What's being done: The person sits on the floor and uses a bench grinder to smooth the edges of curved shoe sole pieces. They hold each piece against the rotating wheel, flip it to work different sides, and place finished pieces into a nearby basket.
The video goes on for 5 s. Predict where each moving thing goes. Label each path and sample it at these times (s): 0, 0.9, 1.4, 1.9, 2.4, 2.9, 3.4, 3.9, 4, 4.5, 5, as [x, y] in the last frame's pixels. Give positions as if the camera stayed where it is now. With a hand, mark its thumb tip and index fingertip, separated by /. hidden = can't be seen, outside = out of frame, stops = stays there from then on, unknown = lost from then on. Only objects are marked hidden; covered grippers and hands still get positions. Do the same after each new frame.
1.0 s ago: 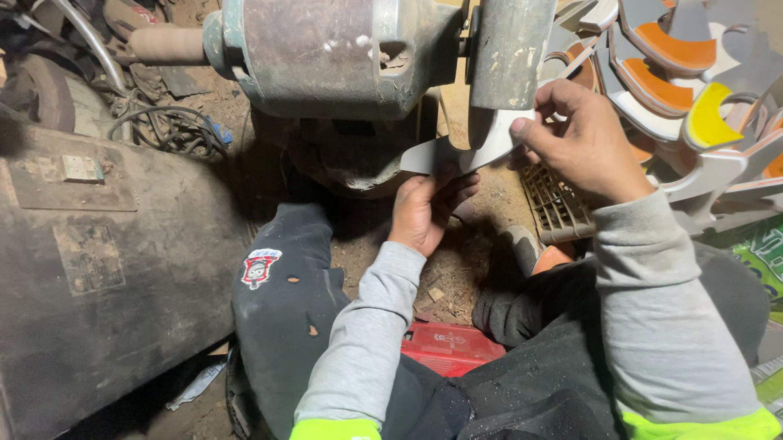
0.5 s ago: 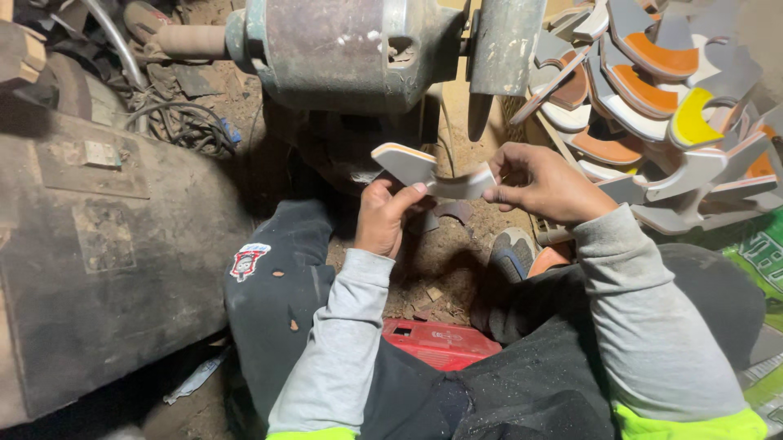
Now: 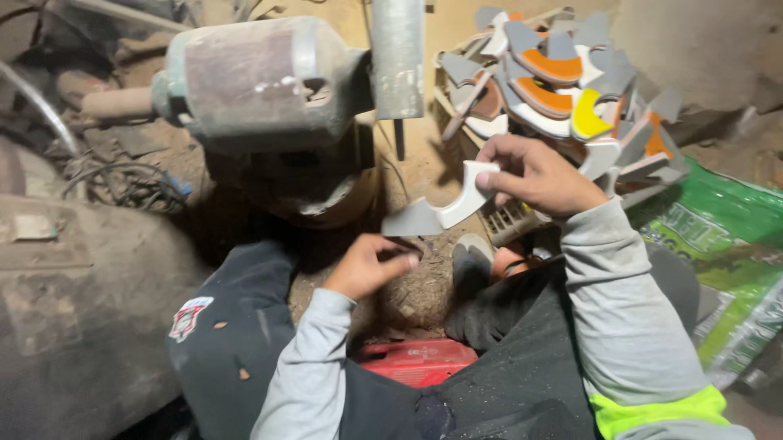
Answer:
white and grey curved sole piece: [448, 213] [565, 110] stops
brown and grey curved sole piece: [403, 233] [403, 233] [403, 233] [424, 219] [440, 178] [440, 184] [445, 191] [443, 191] [443, 190] [445, 194] [436, 189]
left hand: [417, 263]/[418, 254] [362, 266]/[355, 257] [397, 257]/[385, 228] [437, 246]/[432, 242] [464, 220]/[472, 218] [471, 211]/[480, 201] [471, 211]/[480, 202] [470, 212]/[479, 207] [470, 209]/[481, 206] [471, 226]/[474, 219] [475, 222]/[463, 208]
right hand: [480, 180]/[479, 176] [617, 112]/[627, 110] [466, 198]/[471, 178] [468, 200]/[477, 182] [434, 153]/[432, 164] [422, 140]/[424, 143] [429, 145]/[420, 141] [423, 148]/[421, 147] [416, 137]/[418, 133] [427, 170]/[435, 172] [427, 187]/[426, 155]

